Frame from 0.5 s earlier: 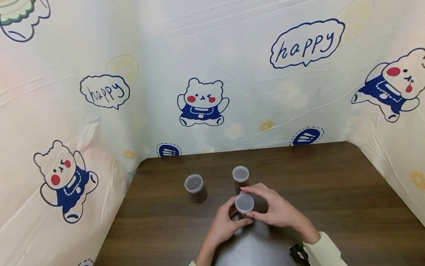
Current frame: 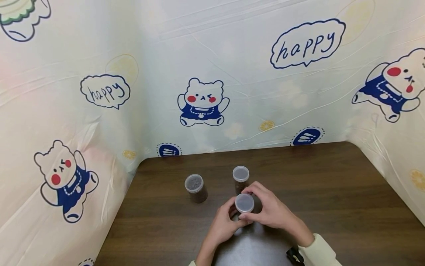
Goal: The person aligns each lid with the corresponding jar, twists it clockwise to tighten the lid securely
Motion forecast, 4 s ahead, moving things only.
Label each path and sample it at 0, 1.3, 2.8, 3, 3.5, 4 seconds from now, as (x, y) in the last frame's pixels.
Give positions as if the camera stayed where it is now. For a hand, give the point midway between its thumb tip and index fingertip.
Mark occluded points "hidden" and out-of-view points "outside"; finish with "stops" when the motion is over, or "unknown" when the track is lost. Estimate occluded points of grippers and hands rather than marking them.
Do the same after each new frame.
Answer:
small clear jar with translucent lid and dark contents: (244, 207) (244, 207) (244, 207) (244, 207) (245, 206) (252, 200)
right hand: (235, 206) (233, 205) (235, 206) (235, 206) (236, 205) (243, 198)

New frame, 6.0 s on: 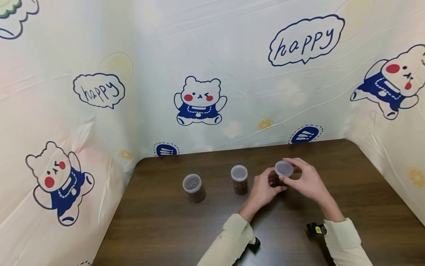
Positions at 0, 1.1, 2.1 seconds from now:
left hand: (278, 179) (280, 178) (273, 188)
right hand: (276, 169) (279, 168) (284, 162)

